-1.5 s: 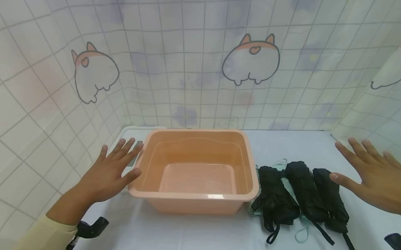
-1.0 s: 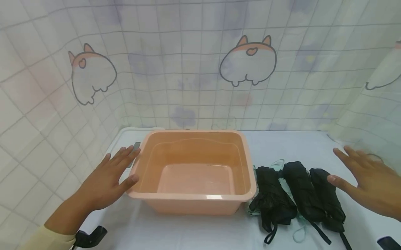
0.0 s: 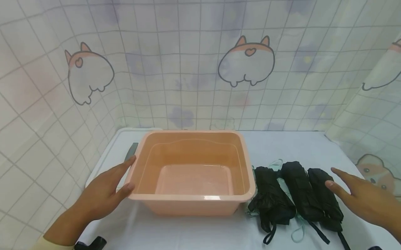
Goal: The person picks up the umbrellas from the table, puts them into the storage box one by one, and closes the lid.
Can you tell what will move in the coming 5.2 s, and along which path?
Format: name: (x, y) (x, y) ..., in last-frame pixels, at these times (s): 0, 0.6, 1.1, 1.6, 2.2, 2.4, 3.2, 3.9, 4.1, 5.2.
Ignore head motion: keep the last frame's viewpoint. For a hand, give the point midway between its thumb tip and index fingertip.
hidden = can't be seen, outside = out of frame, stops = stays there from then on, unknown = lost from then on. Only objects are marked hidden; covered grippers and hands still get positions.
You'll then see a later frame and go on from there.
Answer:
black folded umbrella: (325, 198) (325, 198) (325, 198) (325, 198) (325, 198) (326, 198) (325, 198) (328, 196) (329, 193) (321, 171)
right hand: (324, 176) (320, 184) (319, 185) (319, 187) (320, 186) (320, 185) (322, 190) (324, 186) (326, 182) (316, 163)

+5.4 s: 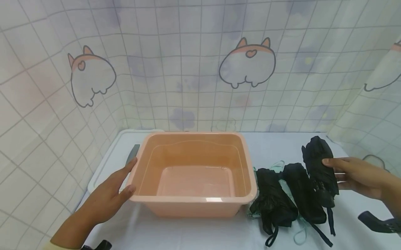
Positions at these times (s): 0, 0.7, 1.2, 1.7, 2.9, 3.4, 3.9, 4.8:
black folded umbrella: (320, 170) (308, 164) (294, 159) (281, 157) (266, 154) (259, 155) (243, 162) (193, 180)
right hand: (315, 161) (305, 153) (291, 151) (278, 149) (260, 146) (254, 147) (253, 147) (266, 148)

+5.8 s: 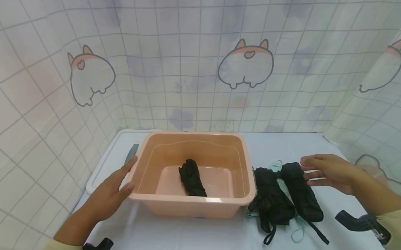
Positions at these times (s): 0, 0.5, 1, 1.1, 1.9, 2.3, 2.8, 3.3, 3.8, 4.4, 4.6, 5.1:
black folded umbrella: (301, 192) (301, 192) (301, 192) (301, 192) (302, 191) (301, 191) (300, 191) (300, 191) (299, 183) (298, 173) (296, 171) (292, 166)
right hand: (297, 159) (305, 166) (306, 173) (305, 174) (299, 180) (296, 180) (295, 180) (295, 176) (298, 169) (295, 161) (293, 158) (290, 153)

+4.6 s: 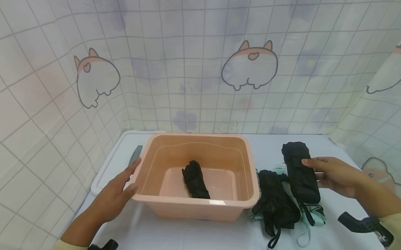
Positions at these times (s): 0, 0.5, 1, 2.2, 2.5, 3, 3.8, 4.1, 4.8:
black folded umbrella: (301, 174) (297, 168) (289, 163) (272, 158) (268, 158) (261, 158) (251, 159) (220, 182) (220, 182)
right hand: (298, 160) (295, 155) (288, 151) (270, 146) (266, 146) (259, 146) (252, 147) (253, 147) (267, 153)

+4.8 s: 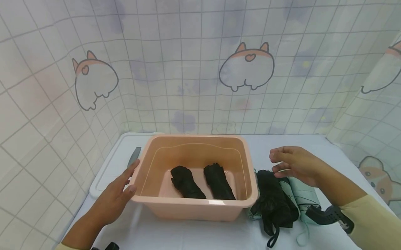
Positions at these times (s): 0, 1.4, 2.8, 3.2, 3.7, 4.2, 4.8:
right hand: (264, 153) (301, 169) (310, 186) (306, 187) (302, 186) stops

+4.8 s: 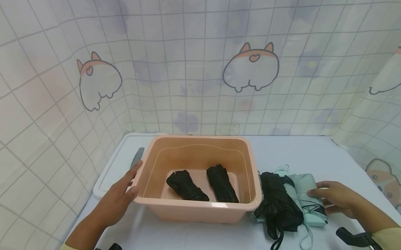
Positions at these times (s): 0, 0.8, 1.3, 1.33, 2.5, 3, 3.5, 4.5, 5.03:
mint green folded umbrella: (309, 199) (316, 190) (315, 182) (315, 181) (307, 170) (301, 166) (295, 164) (280, 160) (272, 160)
right hand: (306, 187) (315, 178) (314, 170) (314, 170) (307, 158) (300, 155) (294, 152) (279, 148) (271, 147)

